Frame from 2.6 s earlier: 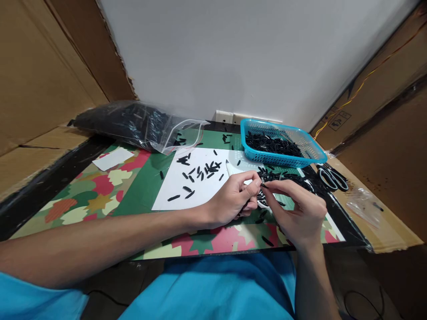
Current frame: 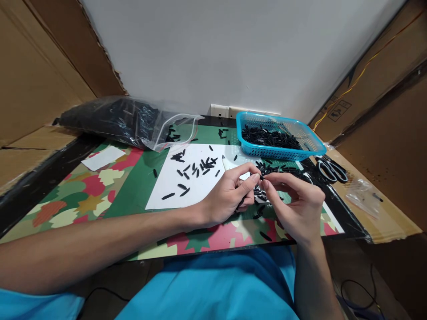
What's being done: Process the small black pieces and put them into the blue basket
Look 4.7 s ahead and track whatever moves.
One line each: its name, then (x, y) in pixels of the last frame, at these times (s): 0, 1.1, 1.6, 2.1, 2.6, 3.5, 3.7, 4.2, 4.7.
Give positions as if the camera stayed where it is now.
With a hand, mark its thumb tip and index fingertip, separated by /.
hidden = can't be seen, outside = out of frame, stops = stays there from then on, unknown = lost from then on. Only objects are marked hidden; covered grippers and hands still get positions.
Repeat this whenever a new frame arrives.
small black piece: (262, 177) (263, 179) (263, 178) (256, 181) (260, 179) (265, 176) (314, 157) hidden hidden
small black piece: hidden hidden hidden hidden hidden hidden hidden (245, 188) (254, 179)
left hand: (265, 175)/(258, 183) (264, 175)/(258, 186) (263, 174)/(258, 183) (265, 175)/(250, 189) (262, 172)/(251, 192) (258, 168)/(256, 189) (251, 161)/(254, 181) (252, 160)/(255, 180) (259, 165)/(252, 179)
right hand: (265, 184)/(262, 183) (268, 180)/(264, 183) (268, 180)/(265, 178) (259, 187)/(257, 186) (266, 180)/(263, 191) (276, 174)/(270, 193) (326, 151)/(310, 165) (256, 190)/(249, 191) (263, 181)/(259, 181)

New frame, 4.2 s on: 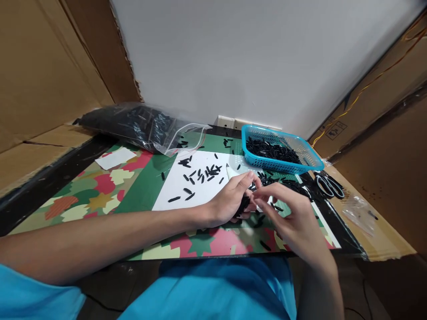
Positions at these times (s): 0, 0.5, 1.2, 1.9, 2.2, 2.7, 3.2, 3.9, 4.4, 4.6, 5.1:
small black piece: (250, 196) (258, 187) (262, 187) (262, 187) (261, 189) (262, 187) (264, 186) (264, 185) (262, 187) (260, 187) hidden
left hand: (258, 170)/(259, 189) (263, 174)/(256, 188) (265, 179)/(253, 194) (265, 179)/(252, 195) (265, 178)/(251, 194) (267, 180)/(254, 192) (268, 182)/(257, 194) (267, 178)/(254, 195) (266, 179)/(250, 195) (265, 178)/(250, 196) (258, 170)/(255, 196)
right hand: (260, 197)/(253, 198) (266, 189)/(263, 189) (267, 188)/(267, 182) (266, 188)/(264, 188) (265, 191)/(265, 188) (265, 191)/(265, 188) (267, 189)/(264, 195) (269, 186)/(261, 191) (269, 188)/(264, 196) (267, 189)/(264, 192) (304, 148)/(308, 141)

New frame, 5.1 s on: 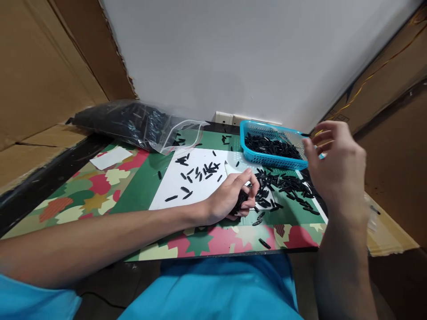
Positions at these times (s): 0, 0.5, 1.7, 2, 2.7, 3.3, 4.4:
left hand: (255, 167)/(252, 194) (251, 164)/(252, 183) (261, 175)/(254, 191) (260, 172)/(251, 188) (263, 178)/(254, 190) (262, 175)/(254, 191) (260, 174)/(251, 190)
right hand: (302, 144)/(307, 136) (246, 195)/(241, 197) (261, 184)/(260, 184) (262, 184)/(261, 186) (264, 182)/(261, 190) (265, 181)/(262, 191) (262, 183)/(260, 189)

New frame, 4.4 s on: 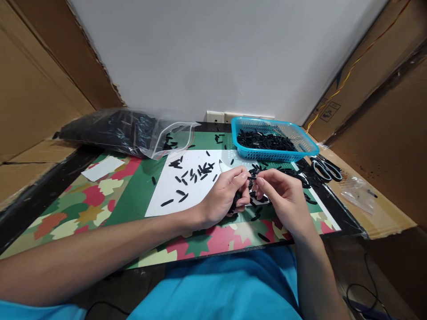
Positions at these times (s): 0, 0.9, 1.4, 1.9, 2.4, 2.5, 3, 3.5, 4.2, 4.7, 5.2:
small black piece: (252, 178) (254, 178) (325, 178) hidden hidden hidden hidden hidden hidden hidden hidden
left hand: (253, 170)/(247, 187) (254, 171)/(246, 187) (250, 168)/(247, 186) (250, 166)/(249, 185) (247, 163)/(250, 185) (248, 164)/(249, 185) (254, 173)/(248, 188) (256, 176)/(247, 190) (256, 174)/(247, 188) stops
right hand: (256, 179)/(255, 186) (267, 172)/(255, 182) (328, 176)/(319, 175) (259, 181)/(255, 182) (241, 203)/(238, 209) (243, 200)/(238, 205) (261, 184)/(258, 183) (258, 185)/(257, 182) (259, 184)/(258, 184) (259, 181)/(258, 183) (259, 181)/(259, 181)

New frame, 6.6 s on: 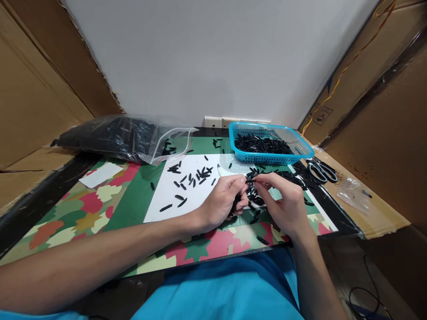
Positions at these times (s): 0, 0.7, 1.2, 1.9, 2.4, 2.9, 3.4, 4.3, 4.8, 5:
bunch of small black pieces: (236, 204) (233, 203) (233, 204) (233, 206) (234, 205) (234, 205) (234, 206) (236, 212) (237, 216) (235, 213)
left hand: (252, 175)/(242, 194) (243, 169)/(242, 194) (240, 167)/(246, 189) (250, 178)/(245, 194) (250, 178)/(243, 195) (252, 180)/(245, 200) (253, 177)/(243, 194) (257, 184)/(247, 200) (259, 187)/(249, 205) (257, 183)/(248, 199)
right hand: (259, 184)/(252, 184) (314, 133)/(316, 129) (246, 197)/(239, 195) (254, 190)/(252, 192) (260, 189)/(255, 190) (259, 188)/(258, 189) (256, 189)/(255, 192) (260, 194)/(256, 198) (260, 198)/(254, 207) (259, 193)/(253, 201)

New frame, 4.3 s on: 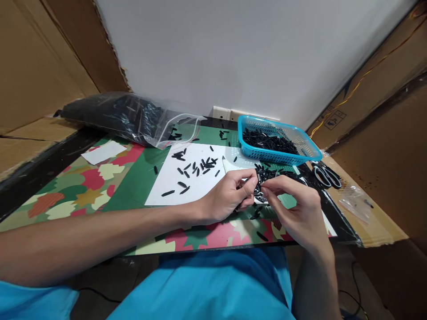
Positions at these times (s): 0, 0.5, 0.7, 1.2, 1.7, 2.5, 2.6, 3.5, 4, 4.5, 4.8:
small black piece: (260, 184) (261, 185) (260, 182) (259, 179) (259, 181) (261, 185) (261, 185) (268, 180) (263, 180) stops
left hand: (265, 179)/(252, 194) (266, 182)/(253, 199) (264, 177)/(252, 193) (261, 171)/(250, 187) (261, 175)/(251, 190) (268, 185)/(254, 198) (268, 187)/(253, 198) (265, 174)/(247, 188) (266, 177)/(253, 190) stops
right hand: (266, 189)/(261, 193) (265, 193)/(258, 202) (265, 188)/(257, 196) (268, 185)/(261, 185) (265, 187)/(256, 190) (265, 193)/(261, 205) (265, 193)/(261, 204) (275, 183)/(268, 186) (273, 185)/(266, 186) (269, 187)/(262, 190) (268, 189)/(260, 193)

